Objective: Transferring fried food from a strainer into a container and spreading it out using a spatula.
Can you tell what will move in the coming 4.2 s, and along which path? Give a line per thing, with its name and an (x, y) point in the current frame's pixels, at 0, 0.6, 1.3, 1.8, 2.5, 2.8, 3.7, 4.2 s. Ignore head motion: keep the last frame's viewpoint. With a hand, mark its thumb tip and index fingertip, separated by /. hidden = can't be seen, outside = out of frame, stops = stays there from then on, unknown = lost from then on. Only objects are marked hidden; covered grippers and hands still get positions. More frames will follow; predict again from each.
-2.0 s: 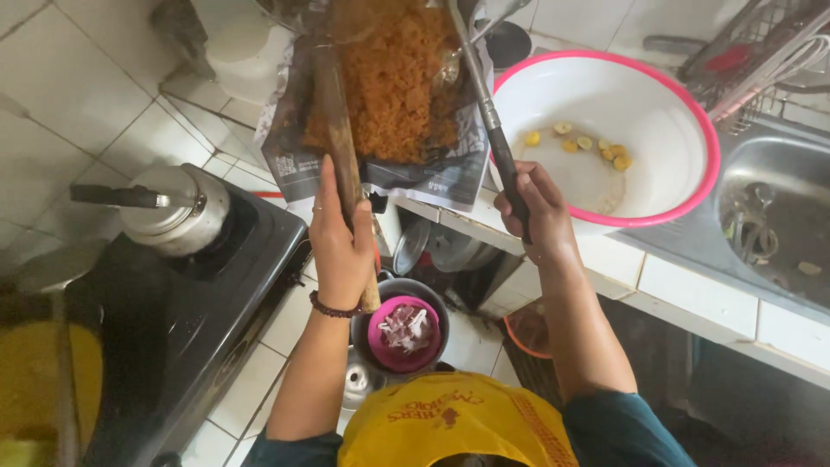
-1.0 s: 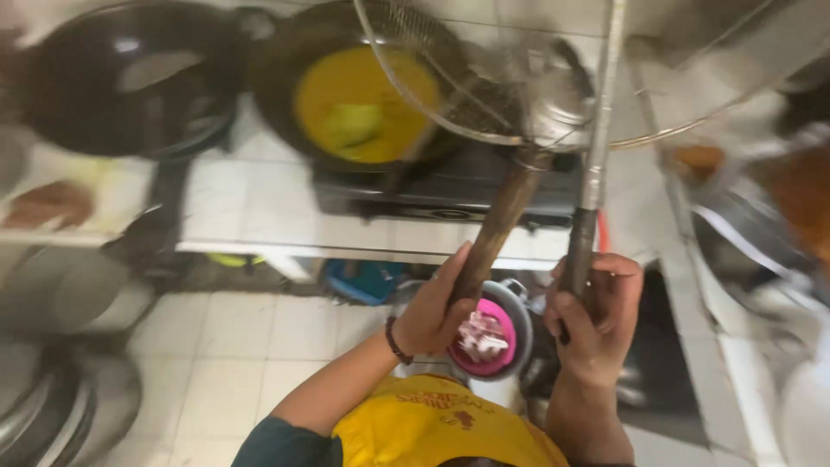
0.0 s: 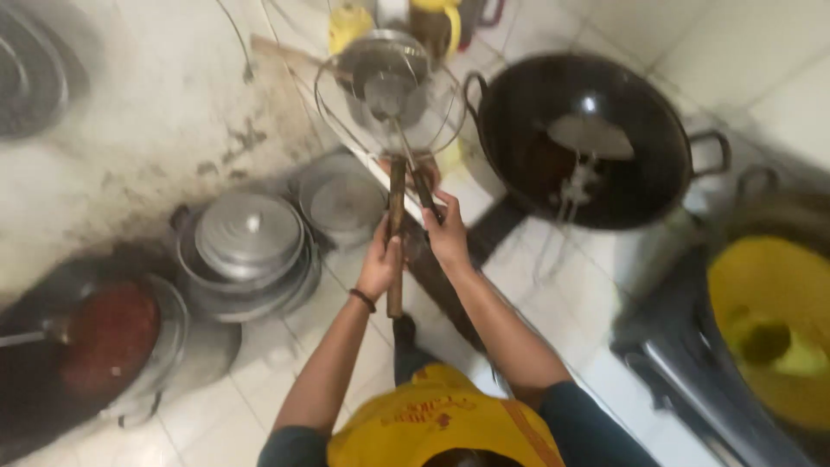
wire strainer with wooden handle: (394, 136) (407, 68) (424, 49) (424, 49) (415, 62) (406, 72) (490, 75) hidden
slotted metal spatula with black handle: (406, 149) (420, 76) (439, 76) (439, 76) (425, 89) (420, 70) (505, 75) hidden
left hand: (397, 240)/(389, 217) (419, 152)/(412, 145) (405, 139)/(398, 141) (426, 150)/(414, 143) (422, 165)/(406, 154) (402, 179)/(391, 178) (532, 224)/(528, 204) outside
right hand: (426, 207)/(436, 194) (428, 142)/(439, 133) (454, 161)/(471, 154) (475, 173)/(485, 156) (446, 161)/(453, 166) (422, 139)/(429, 131) (513, 322)/(513, 308) outside

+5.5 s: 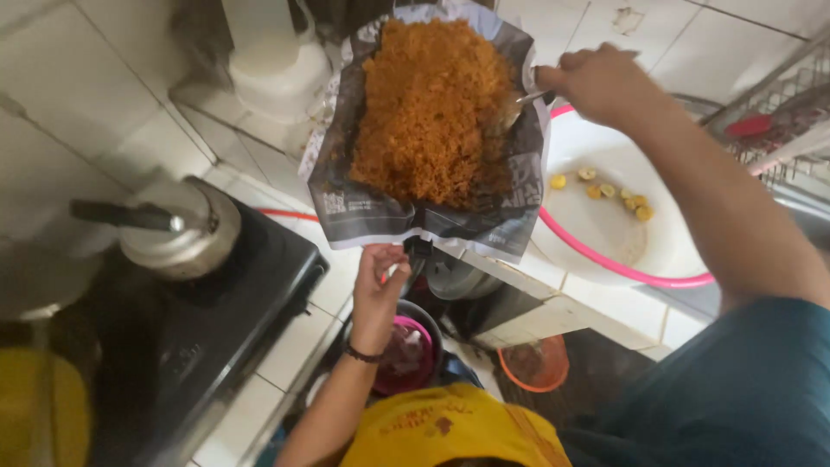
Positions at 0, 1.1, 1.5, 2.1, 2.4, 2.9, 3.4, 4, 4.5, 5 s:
metal spoon: (521, 102) (457, 158) (470, 140) (433, 109) (487, 132) (504, 110) (415, 120) (413, 76) (381, 130) (418, 166)
heap of orange fried crumbs: (431, 114) (438, 131) (422, 135) (420, 152) (432, 145) (427, 148) (421, 154) (431, 161) (464, 163) (451, 151)
left hand: (408, 268)/(396, 249) (397, 270)/(375, 251) (388, 273)/(366, 267) (394, 282)/(368, 259) (394, 277)/(371, 267) (390, 283)/(368, 260) (389, 278)/(367, 258) (379, 280)/(345, 247) (399, 263)/(373, 239) (380, 263)/(361, 248)
right hand: (559, 89)/(550, 83) (511, 148)/(484, 136) (524, 141)/(522, 143) (471, 106)/(480, 111) (529, 132)/(556, 143) (537, 124)/(541, 128) (438, 123)/(435, 128) (449, 77)/(444, 78) (430, 131)/(422, 131) (472, 162)/(460, 166)

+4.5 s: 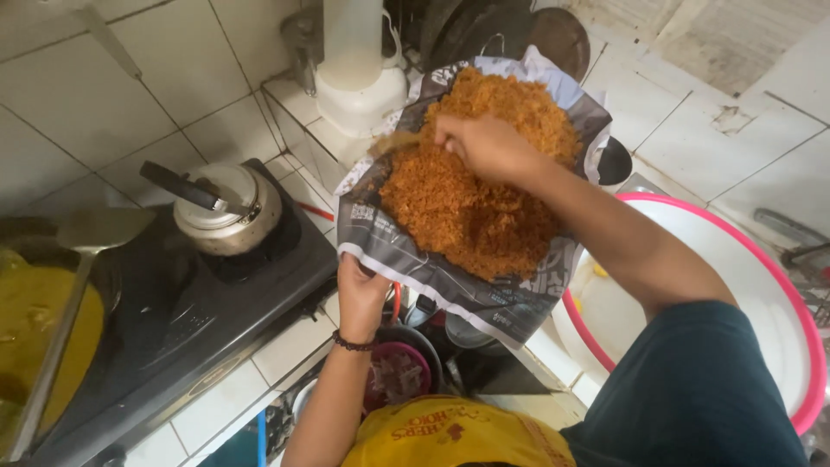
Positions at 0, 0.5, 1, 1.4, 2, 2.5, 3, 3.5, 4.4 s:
metal spoon: (406, 139) (434, 173) (480, 233) (510, 183) (495, 161) (449, 157) (485, 127) (502, 106) (530, 97)
heap of orange fried crumbs: (477, 184) (466, 168) (452, 148) (442, 156) (448, 166) (451, 173) (450, 181) stops
left hand: (402, 264)/(382, 238) (384, 260)/(369, 244) (385, 263)/(363, 250) (385, 262)/(380, 250) (388, 275)/(386, 254) (392, 279)/(387, 262) (388, 281)/(388, 270) (390, 286)/(382, 261) (383, 286)/(383, 279)
right hand: (450, 146)/(443, 146) (483, 176)/(473, 180) (531, 235)/(519, 239) (567, 195)/(554, 205) (537, 179)/(538, 180) (487, 172)/(481, 171) (522, 131)/(518, 135) (544, 114)/(540, 123) (552, 92)/(556, 102)

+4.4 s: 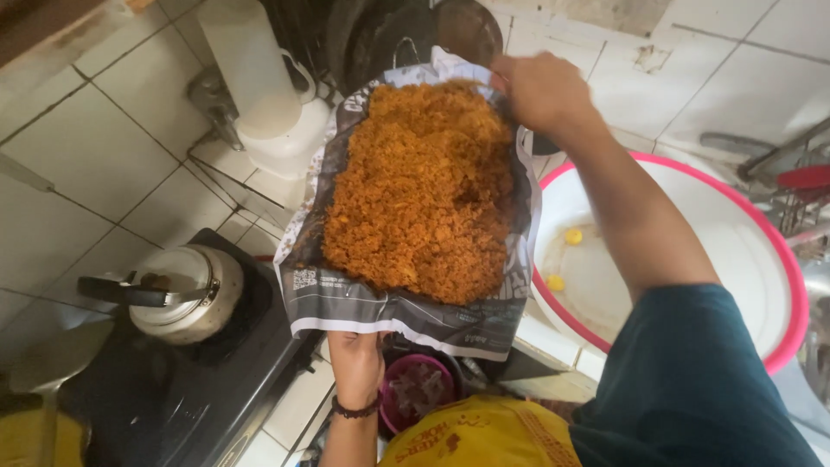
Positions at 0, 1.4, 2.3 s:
metal spoon: (473, 86) (483, 194) (474, 107)
right hand: (494, 76)/(501, 84) (532, 184)/(516, 188) (523, 127)/(508, 127)

